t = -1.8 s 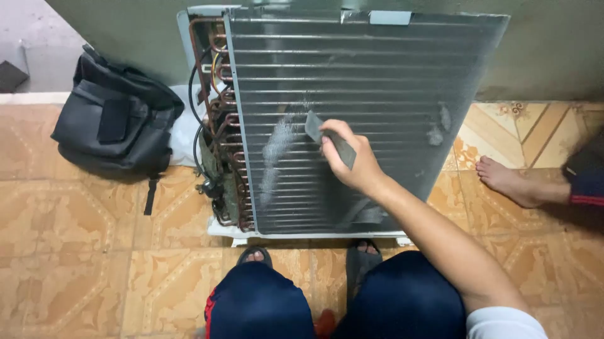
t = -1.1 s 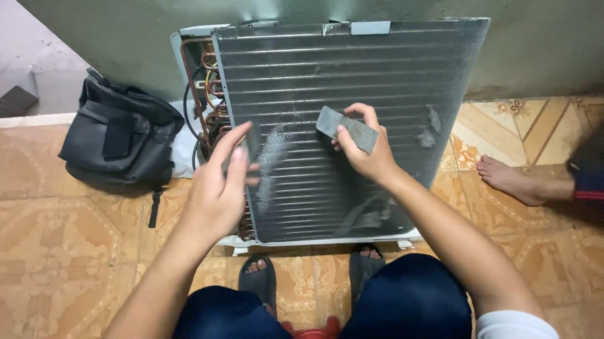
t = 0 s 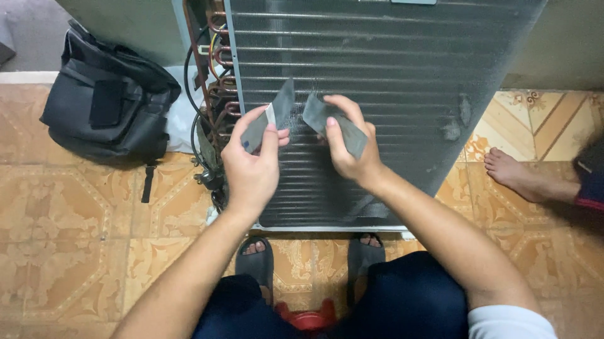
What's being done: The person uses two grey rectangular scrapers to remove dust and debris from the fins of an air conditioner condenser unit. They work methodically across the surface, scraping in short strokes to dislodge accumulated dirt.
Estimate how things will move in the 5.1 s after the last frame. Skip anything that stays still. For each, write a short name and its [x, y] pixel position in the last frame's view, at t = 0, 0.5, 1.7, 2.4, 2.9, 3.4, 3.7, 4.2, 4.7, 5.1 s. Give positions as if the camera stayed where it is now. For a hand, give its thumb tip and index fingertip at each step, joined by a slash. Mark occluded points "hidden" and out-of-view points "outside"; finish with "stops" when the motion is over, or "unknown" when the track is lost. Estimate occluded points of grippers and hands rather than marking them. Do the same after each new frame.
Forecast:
grey metal scraper: [335, 124] [337, 133] [333, 137] [332, 136] [330, 136] [327, 135] [323, 136] [320, 140] stops
grey metal scraper with white band: [270, 115] [269, 124] [264, 138] [267, 137] [267, 137] [269, 134] [274, 134] [277, 135] stops
left hand: [271, 130]/[268, 109] [269, 138]/[269, 107] [261, 146]/[266, 124] [266, 146]/[269, 124] [268, 147]/[271, 124] [269, 143]/[271, 122] [273, 144]/[276, 122] [276, 146]/[277, 124] [279, 147]/[283, 124] [278, 144]/[282, 120]
right hand: [330, 123]/[322, 101] [334, 129]/[325, 109] [327, 134]/[322, 111] [328, 134]/[320, 118] [325, 135]/[317, 116] [321, 137]/[314, 118] [317, 137]/[309, 120] [312, 139]/[304, 121] stops

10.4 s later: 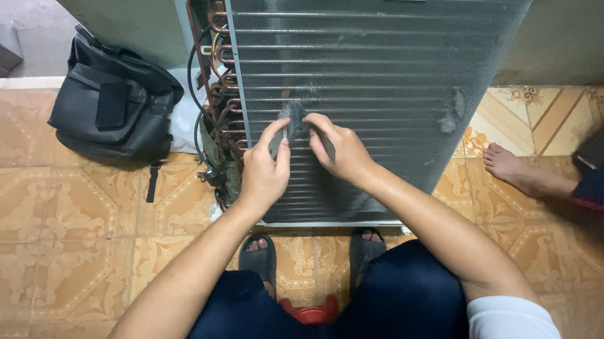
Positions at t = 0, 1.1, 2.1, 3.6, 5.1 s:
grey metal scraper: [318, 133] [320, 134] [335, 123] [335, 126] [321, 136]
grey metal scraper with white band: [285, 132] [287, 132] [268, 130] [273, 130] [277, 132]
left hand: [283, 144]/[288, 120] [286, 144]/[291, 120] [269, 142]/[272, 117] [273, 141]/[276, 117] [277, 143]/[281, 118]
right hand: [312, 134]/[305, 119] [314, 135]/[305, 119] [332, 120]/[324, 108] [330, 125]/[324, 111] [313, 136]/[306, 122]

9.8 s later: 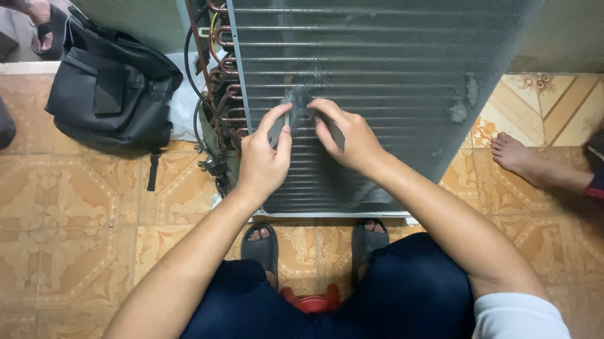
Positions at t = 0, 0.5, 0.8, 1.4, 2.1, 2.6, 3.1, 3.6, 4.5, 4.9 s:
grey metal scraper: [325, 120] [324, 121] [322, 121] [318, 122] [314, 132] [323, 114] [322, 119] stops
right hand: [316, 120]/[309, 103] [318, 120]/[309, 104] [316, 121]/[307, 105] [317, 124]/[308, 107] [310, 132]/[303, 112] [314, 116]/[308, 102] [315, 120]/[309, 107] stops

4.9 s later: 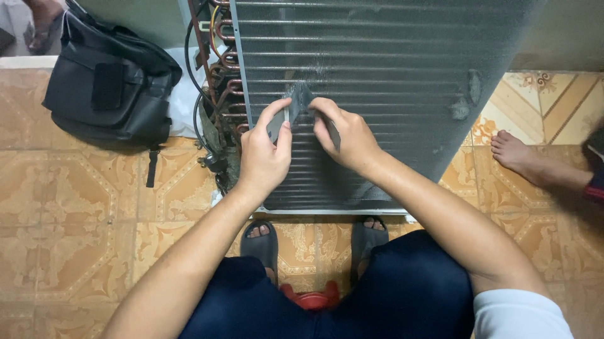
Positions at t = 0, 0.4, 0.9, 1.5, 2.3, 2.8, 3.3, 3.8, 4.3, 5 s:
left hand: [285, 126]/[289, 100] [287, 127]/[291, 101] [281, 122]/[285, 94] [283, 124]/[287, 98] [281, 126]/[285, 98] [280, 126]/[281, 101] [277, 130]/[282, 110] [278, 131]/[283, 114] [282, 130]/[288, 109] [278, 123]/[282, 98]

